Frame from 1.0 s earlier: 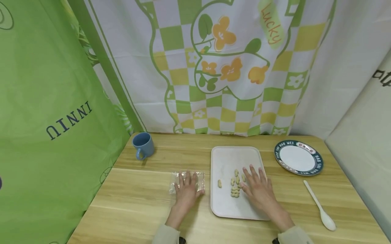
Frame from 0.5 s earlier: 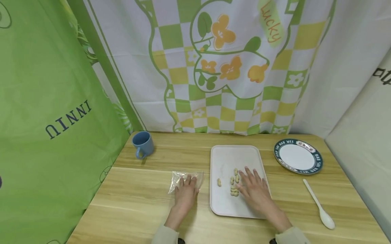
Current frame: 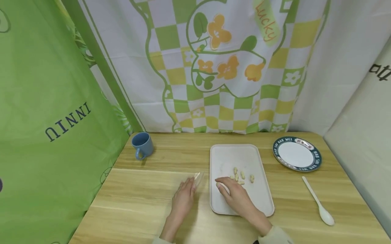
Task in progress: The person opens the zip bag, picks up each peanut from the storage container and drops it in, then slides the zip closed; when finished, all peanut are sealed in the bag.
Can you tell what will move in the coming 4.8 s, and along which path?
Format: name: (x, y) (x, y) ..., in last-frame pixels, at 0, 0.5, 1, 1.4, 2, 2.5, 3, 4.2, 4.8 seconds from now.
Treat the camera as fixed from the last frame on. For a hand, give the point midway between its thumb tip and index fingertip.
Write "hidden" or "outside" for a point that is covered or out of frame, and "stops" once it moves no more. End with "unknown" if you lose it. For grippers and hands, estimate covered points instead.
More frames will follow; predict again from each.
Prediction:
clear plastic zip bag: (192, 184) (198, 187) (201, 188) (199, 193) (198, 199) (200, 200) (192, 199) (199, 190) (200, 190)
left hand: (197, 180) (202, 183) (204, 185) (203, 188) (206, 194) (203, 197) (202, 201) (204, 190) (210, 188)
right hand: (219, 182) (209, 184) (210, 186) (207, 190) (205, 198) (207, 197) (207, 199) (211, 188) (209, 189)

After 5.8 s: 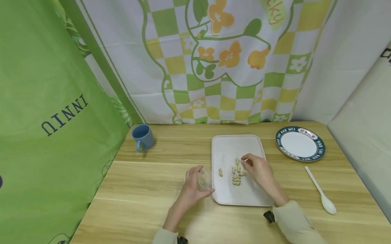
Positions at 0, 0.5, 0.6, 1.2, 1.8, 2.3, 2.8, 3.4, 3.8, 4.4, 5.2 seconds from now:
peanut in shell: (253, 169) (253, 168) (253, 168) (250, 164) (216, 170) (210, 176) hidden hidden hidden hidden hidden
peanut in shell: (245, 166) (245, 166) (245, 166) (245, 166) (245, 166) (245, 166) (245, 165) (244, 164) (244, 165) (243, 160) (218, 168)
right hand: (242, 161) (256, 165) (256, 166) (252, 161) (221, 168) (213, 176) (226, 161) (245, 161) (245, 163) (246, 159) (222, 166)

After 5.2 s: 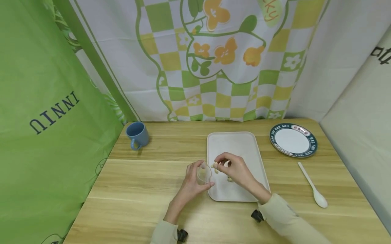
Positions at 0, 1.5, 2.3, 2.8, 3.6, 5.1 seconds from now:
peanut in shell: (232, 158) (232, 158) (232, 158) (234, 157) (222, 154) (207, 170)
right hand: (218, 163) (234, 156) (234, 155) (236, 154) (225, 151) (210, 169)

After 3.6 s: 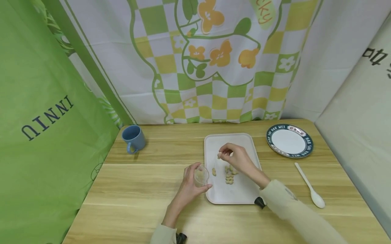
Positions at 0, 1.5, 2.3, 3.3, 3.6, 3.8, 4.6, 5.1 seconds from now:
peanut in shell: (219, 156) (204, 173) hidden hidden hidden hidden hidden hidden
peanut in shell: (236, 173) (236, 173) (236, 173) (235, 173) (235, 170) (232, 166) (208, 168) (204, 173)
right hand: (222, 153) (207, 172) (234, 163) (238, 173) (239, 169) (235, 165) (212, 168) (207, 173)

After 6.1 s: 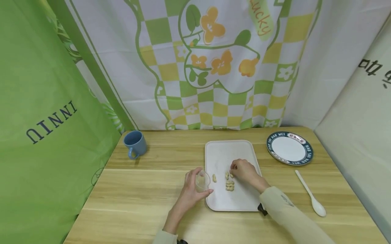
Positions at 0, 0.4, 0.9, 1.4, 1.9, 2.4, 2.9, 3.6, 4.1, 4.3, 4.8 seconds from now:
peanut in shell: (232, 174) (231, 174) (229, 169) (217, 166) (205, 174) hidden hidden hidden hidden hidden hidden
peanut in shell: (227, 176) (227, 176) (227, 176) (227, 176) (227, 176) (227, 176) (227, 176) (228, 175) (223, 169) (219, 167) (208, 171)
right hand: (233, 170) (234, 171) (232, 165) (222, 163) (210, 173) (212, 172) (228, 168) (229, 171) (226, 165) (222, 164) (213, 168)

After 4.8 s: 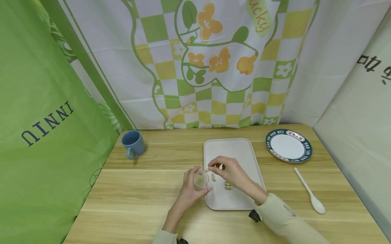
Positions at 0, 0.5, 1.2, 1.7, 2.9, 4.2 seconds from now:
peanut in shell: (213, 177) (213, 177) (213, 177) (213, 176) (206, 169) hidden
right hand: (212, 167) (206, 176) (216, 172) (215, 176) (208, 167) (233, 172)

